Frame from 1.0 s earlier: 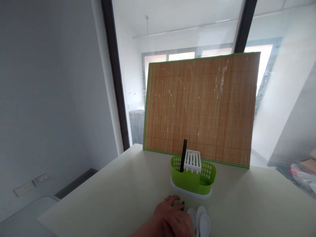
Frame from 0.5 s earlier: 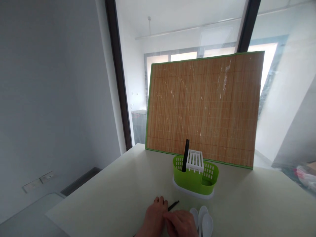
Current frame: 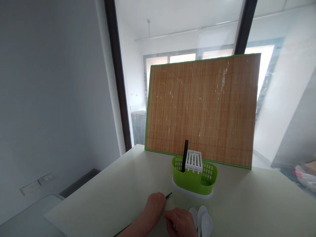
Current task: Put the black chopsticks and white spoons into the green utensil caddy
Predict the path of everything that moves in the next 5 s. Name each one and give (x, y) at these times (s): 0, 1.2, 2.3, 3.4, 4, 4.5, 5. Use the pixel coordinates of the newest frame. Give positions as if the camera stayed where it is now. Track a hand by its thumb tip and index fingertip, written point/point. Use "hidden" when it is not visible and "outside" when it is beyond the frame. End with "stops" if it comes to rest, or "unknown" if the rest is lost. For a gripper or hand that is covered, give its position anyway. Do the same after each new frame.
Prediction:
pair of black chopsticks: hidden (174, 194) (171, 150) (182, 156) stops
right hand: (171, 218)/(165, 220) (173, 216)/(170, 217) (175, 209)/(172, 204) (172, 213)/(168, 213) (173, 212)/(168, 212) (172, 219)/(168, 221) (173, 215)/(171, 217)

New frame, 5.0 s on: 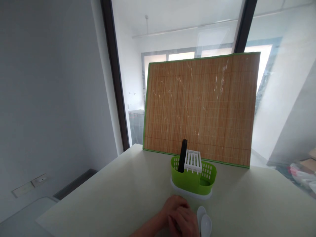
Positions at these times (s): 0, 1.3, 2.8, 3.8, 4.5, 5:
white spoon: hidden (174, 192) (178, 160) stops
white spoon: (200, 216) (200, 216) (200, 216) (200, 217) (181, 200) (177, 203)
right hand: (172, 217)/(169, 219) (172, 207)/(171, 208) (171, 209)/(169, 211) (162, 223)/(171, 228) (180, 202)/(183, 201) (173, 205)/(178, 212)

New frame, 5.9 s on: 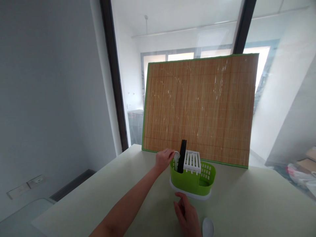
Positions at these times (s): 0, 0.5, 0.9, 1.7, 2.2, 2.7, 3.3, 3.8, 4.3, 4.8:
white spoon: (176, 159) (176, 159) (179, 170) stops
white spoon: (208, 228) (208, 228) (208, 228) (190, 207) (182, 196) (174, 203) (172, 156) (176, 159) stops
left hand: (174, 153)/(174, 153) (174, 154)/(172, 156) (175, 162)/(174, 159) unknown
right hand: (176, 204)/(175, 197) (175, 206)/(173, 200) (174, 210)/(171, 209) (167, 222)/(164, 222) (186, 199)/(188, 190) (172, 207)/(173, 210) (173, 206)/(172, 207) (172, 210)/(170, 213) (171, 214)/(169, 216) (171, 214)/(169, 215)

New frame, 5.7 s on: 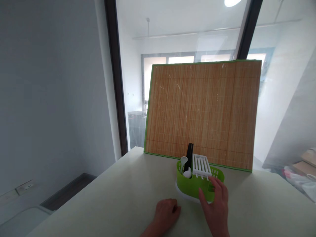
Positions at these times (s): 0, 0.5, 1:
right hand: (202, 189)/(209, 179) (196, 172)/(205, 164) (200, 170)/(209, 165)

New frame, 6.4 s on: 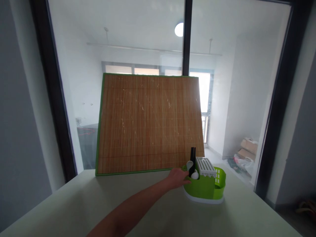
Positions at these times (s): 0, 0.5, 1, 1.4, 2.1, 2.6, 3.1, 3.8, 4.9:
green utensil caddy: (204, 185) (171, 197) (155, 206) stops
white spoon: (196, 174) (196, 174) (196, 174) (196, 174) (145, 195) (144, 187) (127, 175) outside hidden
white spoon: (195, 176) (195, 176) (195, 176) (195, 176) (143, 199) (142, 190) (126, 175) outside hidden
white spoon: (190, 167) (190, 167) (190, 167) (190, 167) (141, 192) (143, 186) (126, 172) outside hidden
left hand: (190, 183)/(186, 178) (151, 198)/(149, 191) (133, 211)/(131, 204) (134, 210)/(133, 182) (145, 209)/(145, 188) (144, 195)/(146, 183) (129, 164)/(125, 159) outside/(46, 228) (88, 192)/(88, 191)

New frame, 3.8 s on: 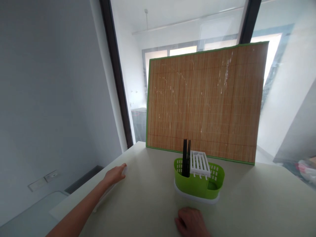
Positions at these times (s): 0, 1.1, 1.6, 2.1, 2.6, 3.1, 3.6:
bunch of black chopsticks: (186, 158) (186, 158) (187, 158) (186, 161) (149, 140) (100, 174) (89, 193)
white spoon: (112, 184) hidden (109, 191) stops
white spoon: (110, 186) hidden (111, 194) stops
white spoon: (111, 183) hidden (104, 193) stops
left hand: (124, 175)/(126, 169) (147, 155)/(145, 154) (193, 144)/(193, 150) (190, 150)/(186, 160) (155, 127)/(150, 138) (111, 166)/(108, 172) (110, 174)/(106, 174)

